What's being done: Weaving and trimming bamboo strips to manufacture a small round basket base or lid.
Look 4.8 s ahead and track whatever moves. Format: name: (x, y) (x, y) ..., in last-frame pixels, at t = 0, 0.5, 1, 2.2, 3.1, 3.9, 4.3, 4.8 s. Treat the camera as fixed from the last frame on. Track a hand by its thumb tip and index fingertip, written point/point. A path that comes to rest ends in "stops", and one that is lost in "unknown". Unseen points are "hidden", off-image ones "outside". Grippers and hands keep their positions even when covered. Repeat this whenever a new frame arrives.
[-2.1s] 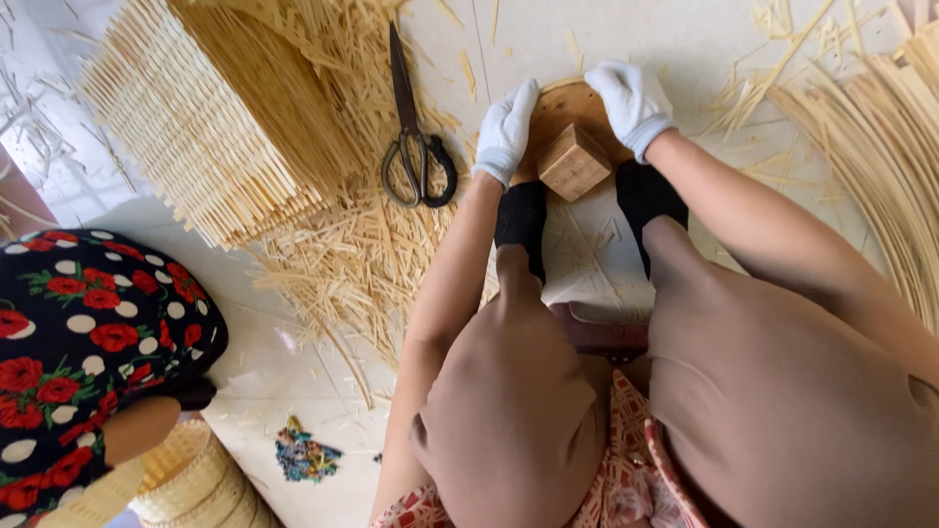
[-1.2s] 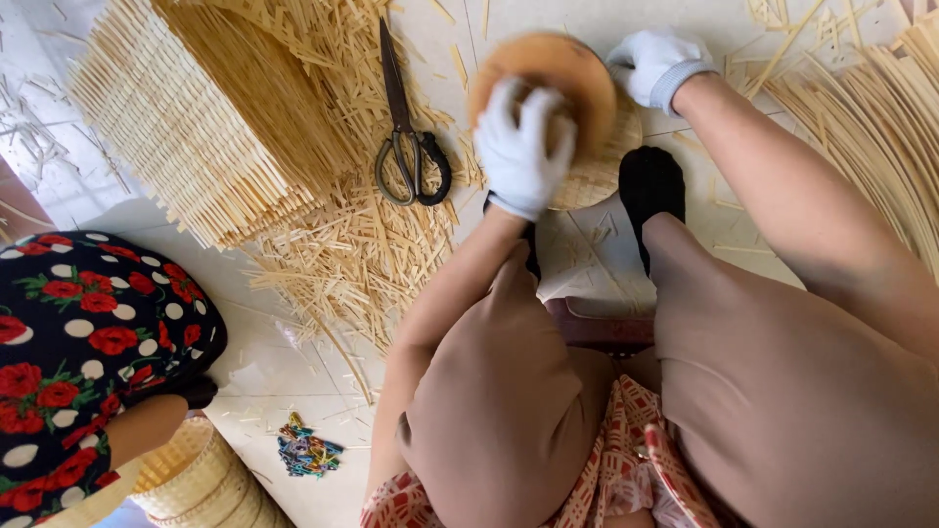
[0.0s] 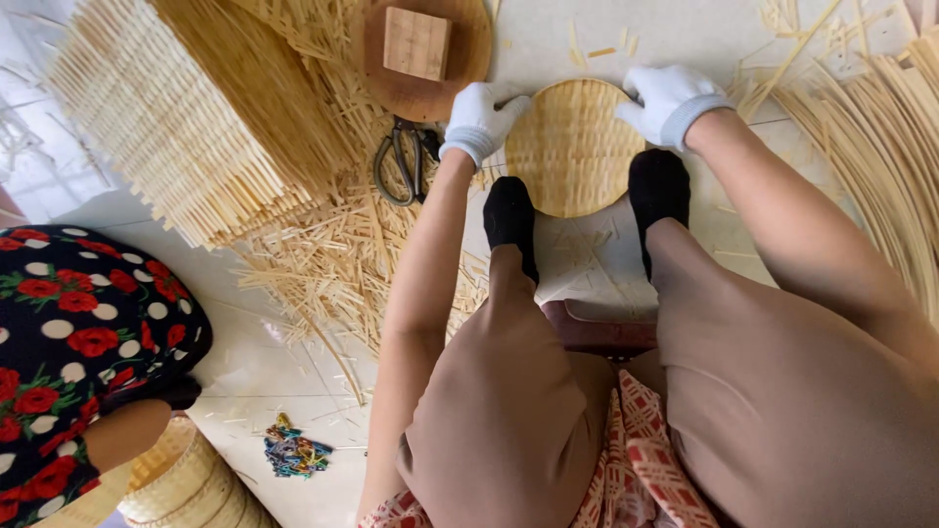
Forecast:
round woven bamboo base: (572, 147) (581, 142) (578, 145) (579, 137) (598, 127) (620, 123) (615, 125) (601, 132)
left hand: (526, 100)/(521, 92) (539, 92)/(530, 93) (542, 89)/(537, 84) (540, 85)/(540, 74) (542, 94)/(539, 77) (544, 102)/(540, 93) (547, 100)/(542, 89) (547, 93)/(541, 86)
right hand: (621, 94)/(631, 85) (557, 84)/(562, 78) (607, 93)/(615, 72) (604, 78)/(607, 68) (613, 73)/(624, 65) (859, 161)/(884, 156) (640, 178)/(643, 181) (805, 175)/(797, 174)

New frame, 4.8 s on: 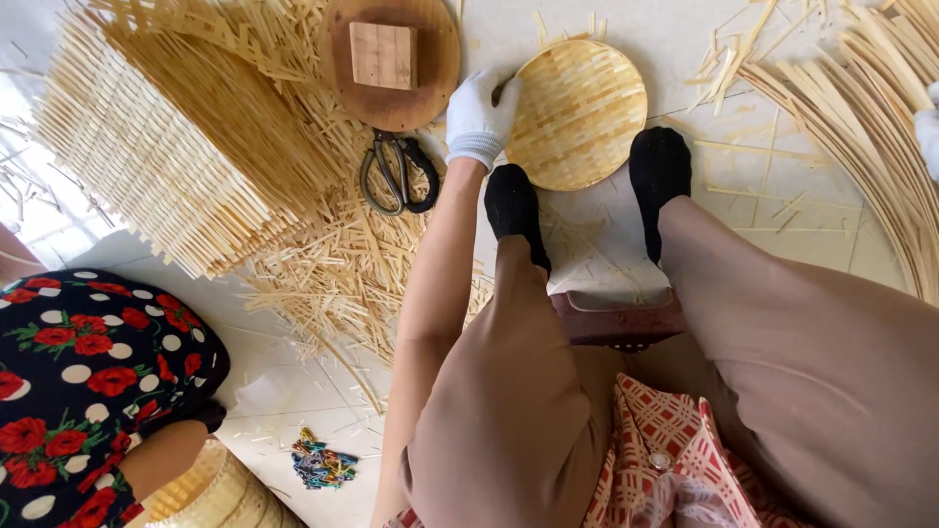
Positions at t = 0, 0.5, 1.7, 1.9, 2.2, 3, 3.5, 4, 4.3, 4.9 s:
round woven bamboo base: (574, 114) (580, 117) (578, 126) (574, 127) (575, 128) (558, 134) (582, 137) (571, 132) stops
long bamboo rim strip: hidden (651, 37) (589, 52) (576, 57) (570, 59) (547, 64) (638, 86) (624, 83) (625, 73) (610, 71)
left hand: (517, 81)/(511, 74) (517, 95)/(512, 84) (532, 90)/(527, 69) (527, 88)/(523, 75) (527, 83)/(523, 78) (515, 86)/(524, 67) (540, 85)/(545, 68) (535, 82)/(535, 60) stops
right hand: (803, 132)/(795, 132) (717, 28)/(701, 29) (610, 41)/(610, 45) (586, 68)/(606, 59) (582, 65)/(593, 60) (568, 69)/(568, 65) (637, 37)/(647, 9) outside outside (575, 58)/(573, 36)

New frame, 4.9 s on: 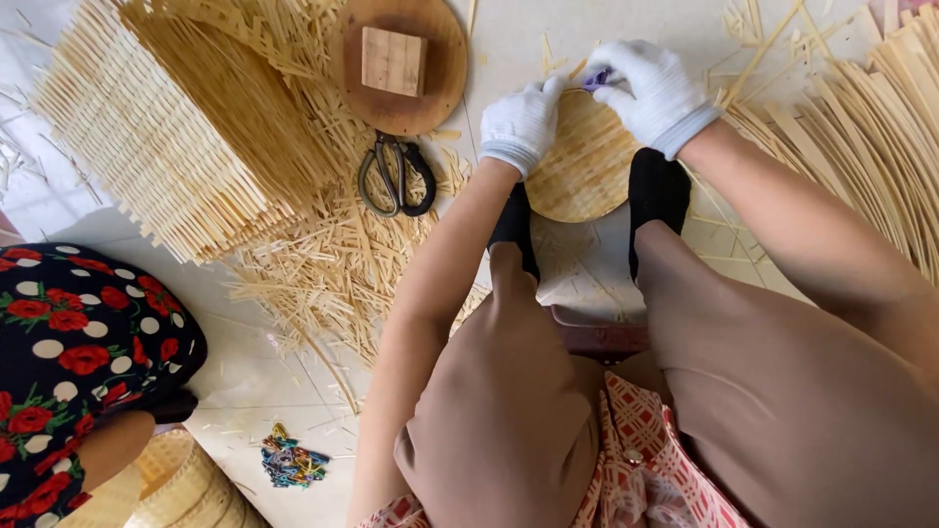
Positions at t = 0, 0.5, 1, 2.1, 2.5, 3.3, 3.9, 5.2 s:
round woven bamboo base: (581, 153) (581, 130) (601, 125) (586, 155) stops
long bamboo rim strip: (624, 103) (611, 62) (553, 78) (569, 93) (583, 217) (573, 86) (574, 219) (579, 214)
small purple clip: (596, 79) (547, 64) (530, 153) (541, 216) (540, 214) (618, 212) (614, 215) hidden
left hand: (550, 104)/(554, 89) (531, 105)/(527, 94) (539, 105)/(531, 100) (543, 107)/(537, 104) (551, 107)/(555, 89) (535, 113)/(532, 83) (563, 99)/(575, 69) (564, 91)/(578, 74)
right hand: (594, 89)/(594, 68) (625, 90)/(625, 60) (568, 64)/(571, 52) (584, 98)/(594, 84) (593, 99)/(596, 90) (608, 96)/(610, 79) (601, 96)/(616, 90) (607, 93)/(615, 70)

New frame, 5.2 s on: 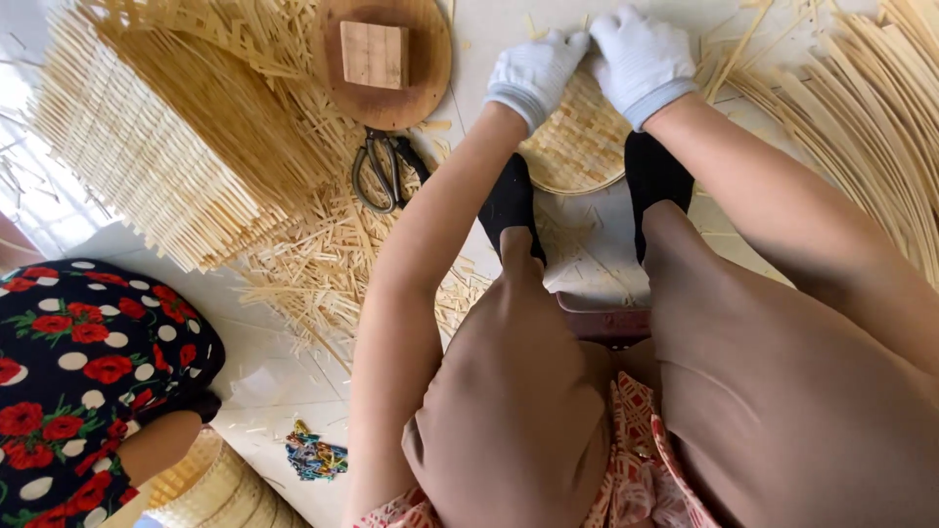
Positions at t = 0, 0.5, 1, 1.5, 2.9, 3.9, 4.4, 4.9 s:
square woven bamboo mat: (144, 142) (144, 142) (144, 142) (144, 142) (144, 142) (144, 142) (133, 162) (71, 288)
left hand: (557, 65)/(571, 46) (528, 111)/(521, 100) (538, 84)/(530, 89) (536, 95)/(527, 98) (545, 81)/(542, 68) (239, 95)/(166, 89) (240, 144)/(130, 155) (138, 328)/(134, 292)
right hand: (601, 64)/(607, 38) (574, 70)/(590, 62) (574, 84)/(574, 73) (581, 74)/(579, 73) (582, 58)/(578, 55) unknown

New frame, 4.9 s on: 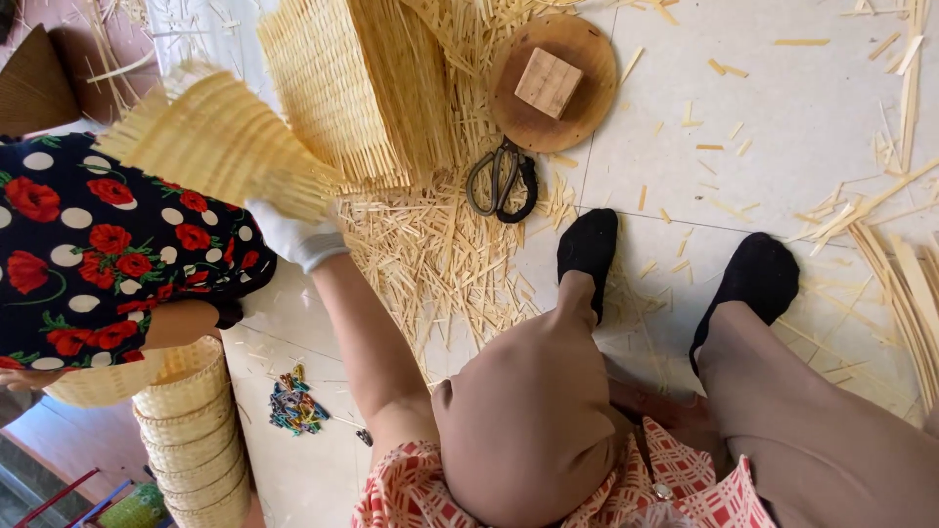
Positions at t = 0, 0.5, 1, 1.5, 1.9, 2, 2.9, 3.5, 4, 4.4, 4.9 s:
round wooden mold with block handle: (552, 84) (552, 84) (601, 74) (701, 209) (701, 211) (701, 213) (693, 205) stops
square woven bamboo mat: (220, 142) (799, 113) (690, 204) (688, 211) (685, 214) (687, 215) (699, 202) (700, 201) (700, 204) (701, 204) (695, 196)
left hand: (247, 201)/(257, 171) (705, 219)/(718, 136) (607, 78)/(553, 21) (696, 245)/(730, 191) (695, 245)/(728, 192) (697, 247)/(728, 194) (558, 227)/(558, 234) (589, 235)/(581, 237) (577, 244)/(571, 238) (523, 240)/(524, 240) (480, 261)/(477, 265)
right hand: (876, 127)/(891, 99) (840, 164)/(807, 162) (744, 217)/(734, 206) (775, 207)/(748, 196) (764, 215)/(738, 211) (775, 210)/(741, 203) (739, 216)/(728, 197) (740, 215)/(728, 195) (738, 219)/(726, 194) (735, 221)/(727, 193) (730, 237)/(748, 197)

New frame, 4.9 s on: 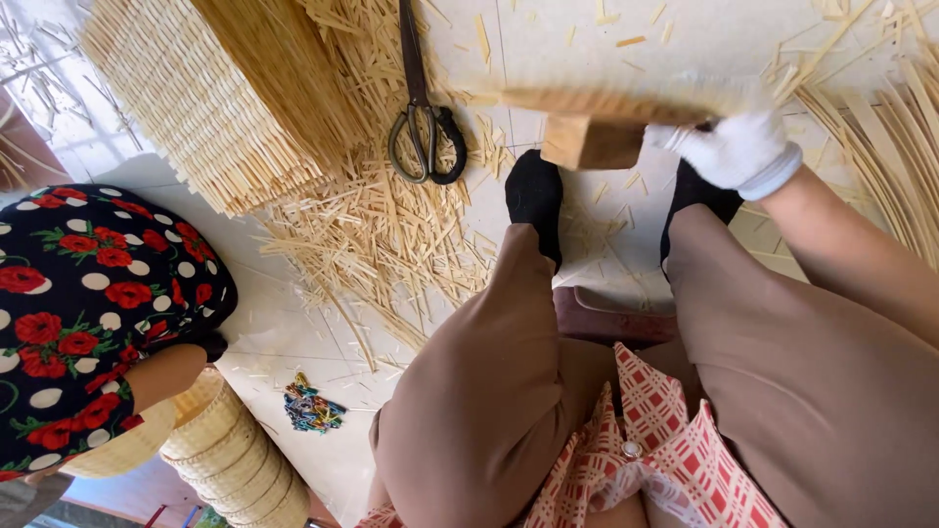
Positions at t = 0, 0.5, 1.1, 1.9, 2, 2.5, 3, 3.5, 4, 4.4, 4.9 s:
square woven bamboo mat: (605, 101) (602, 106) (618, 94) (620, 84) (619, 87) (614, 86) (616, 89) (621, 82) (614, 82) (617, 62) (597, 40)
left hand: (418, 235)/(418, 240) (554, 143)/(589, 110) (558, 171)/(605, 94) (616, 201)/(625, 91) (616, 207)/(624, 93) (612, 171)/(616, 93) (612, 171)/(621, 96) (609, 137)/(621, 80) (570, 94)/(534, 71) (569, 88)/(545, 59) outside
right hand: (652, 137)/(659, 85) (660, 129)/(610, 143) (647, 180)/(636, 92) (616, 195)/(640, 91) (616, 193)/(640, 92) (609, 195)/(635, 87) (571, 44)/(599, 17) (656, 90)/(707, 52) (654, 99)/(708, 54) (671, 73)/(699, 32) (640, 65)/(604, 51)

